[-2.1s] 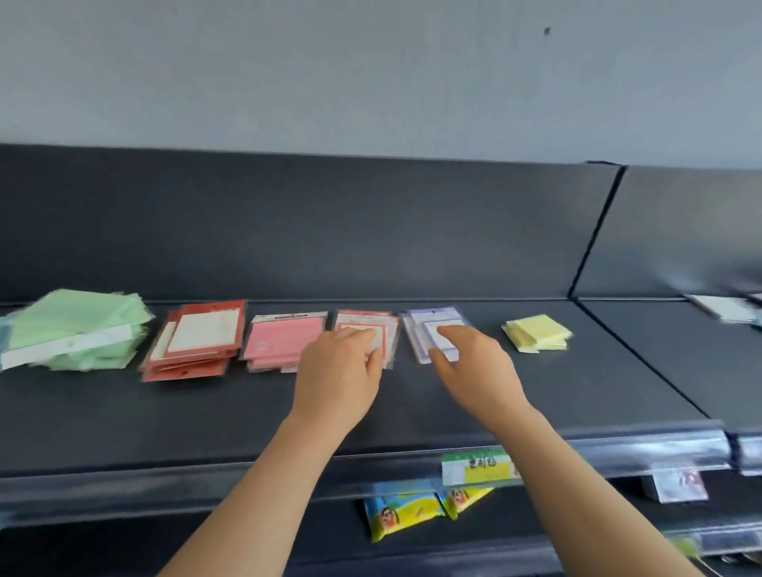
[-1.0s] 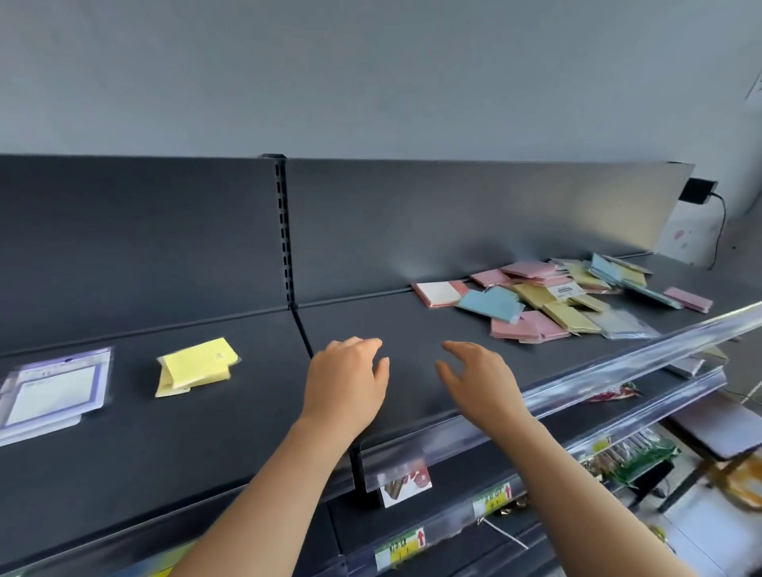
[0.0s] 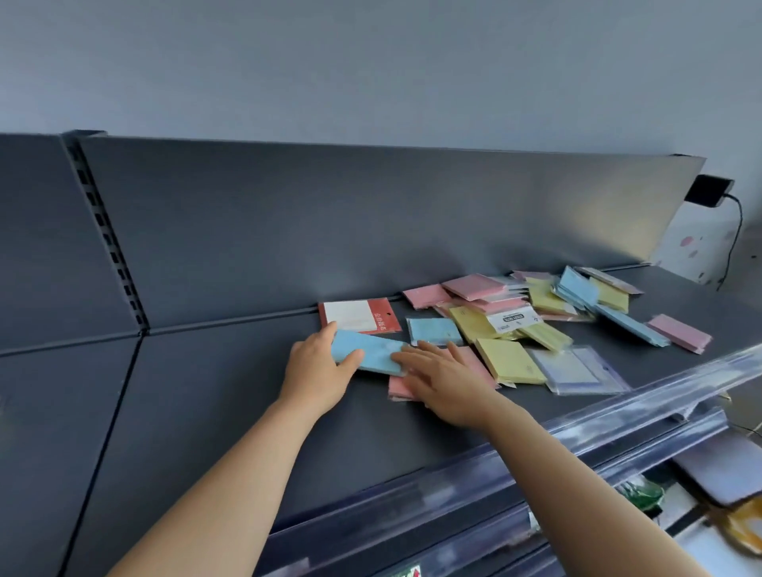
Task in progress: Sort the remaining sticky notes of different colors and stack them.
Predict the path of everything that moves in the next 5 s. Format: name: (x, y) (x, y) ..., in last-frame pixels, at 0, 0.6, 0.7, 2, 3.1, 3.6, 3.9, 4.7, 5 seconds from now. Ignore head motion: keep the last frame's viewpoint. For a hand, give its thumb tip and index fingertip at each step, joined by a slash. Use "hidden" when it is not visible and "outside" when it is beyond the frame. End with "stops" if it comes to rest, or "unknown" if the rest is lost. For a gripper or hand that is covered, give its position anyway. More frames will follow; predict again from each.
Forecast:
large blue sticky note pack: (369, 352) (342, 341) (339, 339) outside hidden hidden hidden hidden hidden
small blue sticky note pack: (433, 331) (411, 332) (411, 332) (3, 413) hidden hidden hidden hidden hidden
left hand: (356, 350)/(335, 326) (330, 353)/(306, 341) (326, 351)/(306, 338) outside unknown
right hand: (405, 372)/(391, 350) (422, 333)/(414, 317) (420, 335)/(418, 316) (22, 410)/(81, 326) unknown

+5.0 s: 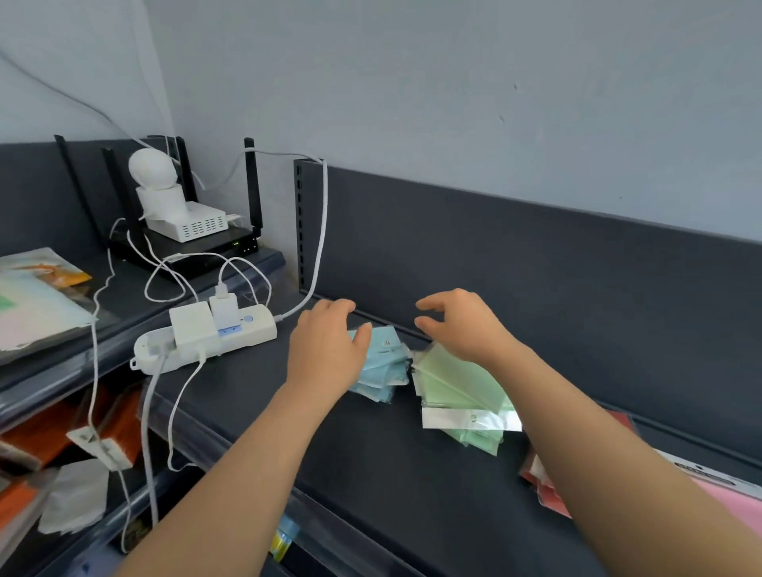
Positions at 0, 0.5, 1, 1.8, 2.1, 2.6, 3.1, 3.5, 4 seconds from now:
left hand: (365, 320)/(351, 303) (557, 374)/(547, 343) outside unknown
right hand: (420, 319)/(419, 305) (606, 393)/(600, 357) outside unknown

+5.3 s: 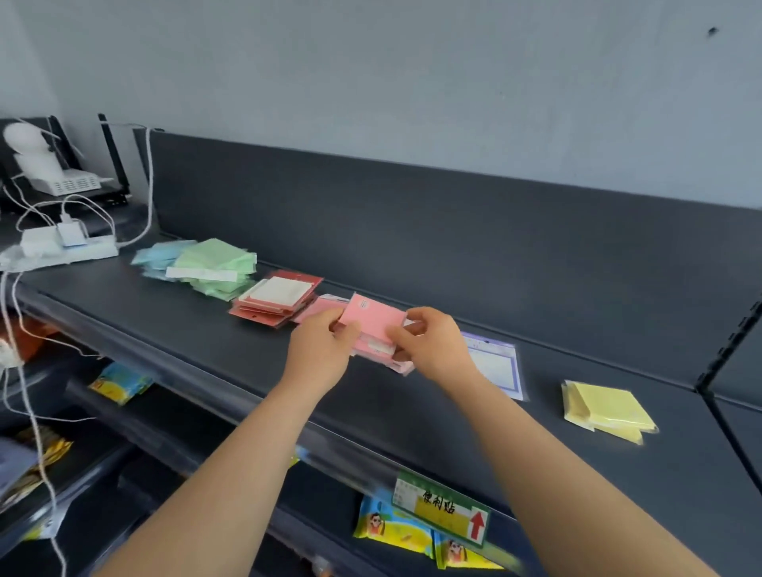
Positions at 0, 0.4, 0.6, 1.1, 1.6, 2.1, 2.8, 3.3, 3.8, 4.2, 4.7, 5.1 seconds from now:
pink sticky note pack: (367, 339) (332, 317) stops
pink sticky note pack: (374, 319) (337, 301) (334, 301) (337, 307) stops
left hand: (350, 322)/(354, 319) (316, 301)/(311, 291) (314, 306)/(314, 291) (332, 294)/(337, 288) (490, 365)/(494, 359) outside outside outside outside outside outside outside
right hand: (391, 329)/(400, 321) (354, 305)/(363, 291) (351, 302)/(360, 292) (379, 304)/(387, 298) (549, 391)/(557, 376) outside outside outside outside outside outside outside

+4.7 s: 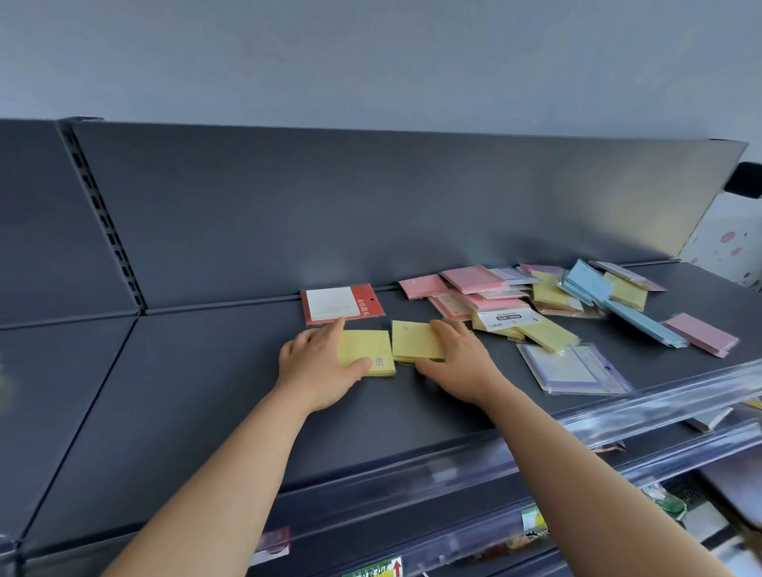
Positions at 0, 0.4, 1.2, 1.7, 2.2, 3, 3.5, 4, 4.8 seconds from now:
square yellow sticky note pack: (364, 352) (345, 350) (58, 399) outside outside outside stops
yellow sticky note pack with white label: (418, 340) (403, 336) (131, 363) outside outside outside stops
square pink sticky note pack: (473, 278) (473, 278) (473, 278) (473, 278) (473, 278) (473, 278) (473, 278) (473, 278) (408, 318)
left hand: (368, 354)/(339, 311) (345, 348)/(324, 310) (76, 401)/(71, 375) outside outside outside (106, 331)/(125, 301) (360, 324)/(359, 317) (375, 310)/(370, 296)
right hand: (415, 359)/(431, 318) (387, 361)/(417, 319) (134, 393)/(162, 357) outside outside outside (182, 344)/(209, 311) (445, 316)/(453, 291) (443, 338)/(423, 315)

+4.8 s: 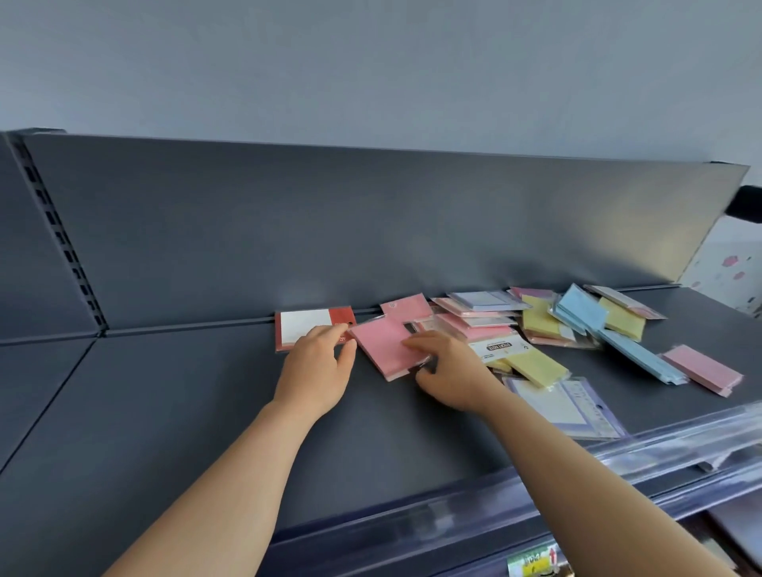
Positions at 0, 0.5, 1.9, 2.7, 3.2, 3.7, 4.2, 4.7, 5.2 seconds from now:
square pink sticky note pack: (387, 345) (388, 346) (391, 371) (168, 366) outside outside outside outside outside
pink sticky note pack with white label: (493, 341) (492, 332) (415, 407) (211, 419) outside outside outside outside outside
left hand: (349, 338)/(345, 321) (369, 356)/(364, 333) (380, 388)/(359, 380) (151, 402)/(131, 359) outside unknown
right hand: (422, 368)/(403, 343) (477, 341)/(470, 343) (415, 382)/(419, 352) (220, 379)/(216, 353) outside outside outside outside outside

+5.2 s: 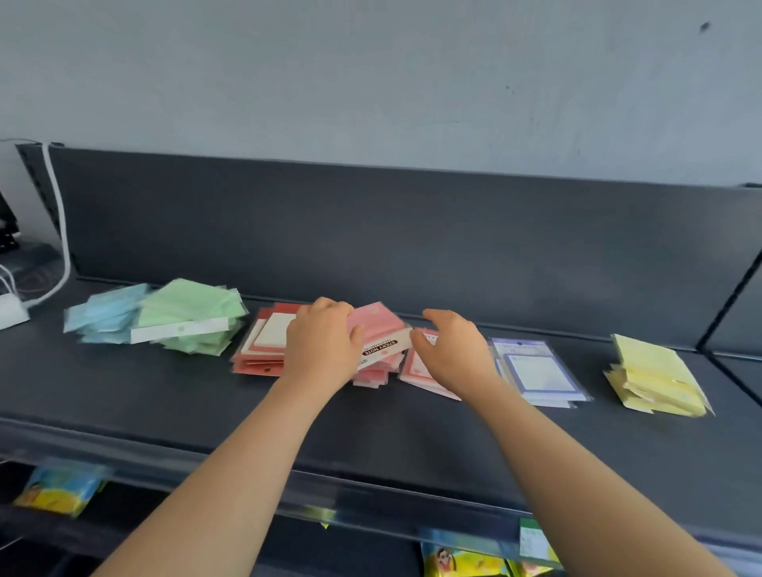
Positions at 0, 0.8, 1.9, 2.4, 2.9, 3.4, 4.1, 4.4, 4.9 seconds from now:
pair of narrow yellow sticky note packs: outside outside outside outside outside outside outside outside (744, 411)
left hand: (357, 318)/(350, 307) (666, 384)/(646, 367) outside outside outside outside outside outside outside
right hand: (416, 326)/(426, 305) (737, 407)/(727, 396) outside outside outside outside outside outside outside

